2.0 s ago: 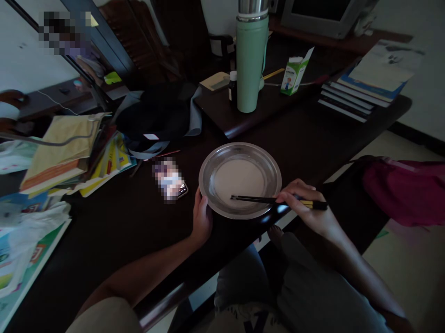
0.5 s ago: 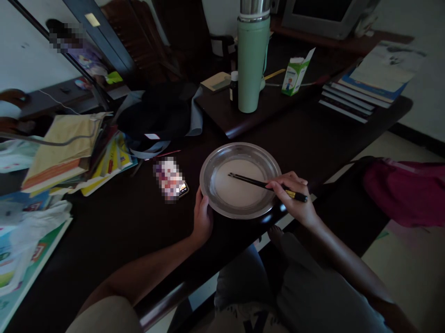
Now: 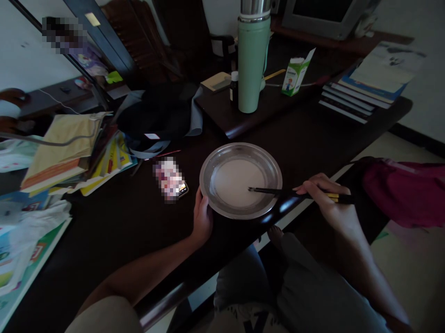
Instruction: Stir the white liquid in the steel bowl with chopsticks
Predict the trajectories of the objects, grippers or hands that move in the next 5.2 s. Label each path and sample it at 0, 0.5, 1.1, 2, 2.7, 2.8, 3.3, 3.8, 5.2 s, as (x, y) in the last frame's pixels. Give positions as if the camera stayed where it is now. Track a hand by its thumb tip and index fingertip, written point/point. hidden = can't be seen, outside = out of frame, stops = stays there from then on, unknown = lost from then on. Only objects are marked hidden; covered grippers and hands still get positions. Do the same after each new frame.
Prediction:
pair of black and gold chopsticks: (300, 193) (264, 187) (300, 198) (297, 190) (268, 186) (276, 185) (289, 202) (276, 183) (301, 199)
right hand: (301, 183)/(296, 193) (267, 184)/(262, 191) (299, 188)/(295, 199) (297, 183)/(292, 193) (272, 183)/(267, 191) (280, 181)/(274, 189) (290, 192)/(285, 204) (279, 180)/(273, 188) (299, 191)/(295, 201)

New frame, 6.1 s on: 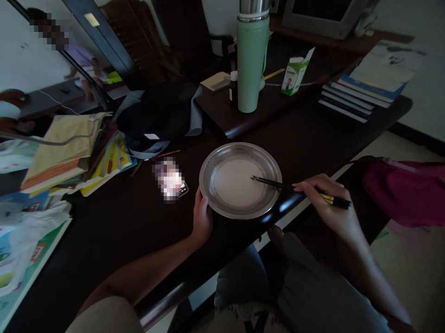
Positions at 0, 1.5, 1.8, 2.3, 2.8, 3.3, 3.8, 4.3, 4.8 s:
pair of black and gold chopsticks: (300, 190) (266, 193) (274, 182) (290, 203) (272, 185) (289, 200) (275, 183) (289, 200) (281, 182)
right hand: (299, 184)/(295, 192) (269, 189)/(266, 197) (276, 180)/(271, 187) (290, 196)/(286, 205) (275, 183)/(270, 189) (291, 192)/(286, 202) (278, 181)/(273, 187) (290, 193)/(286, 203) (284, 180)/(279, 187)

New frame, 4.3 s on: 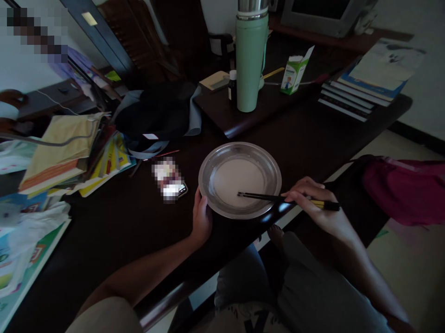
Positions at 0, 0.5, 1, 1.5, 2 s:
pair of black and gold chopsticks: (289, 200) (281, 182) (282, 200) (278, 183) (277, 198)
right hand: (289, 192)/(286, 203) (284, 179)/(278, 186) (283, 193)/(280, 204) (281, 180)/(276, 187) (279, 193)/(276, 203)

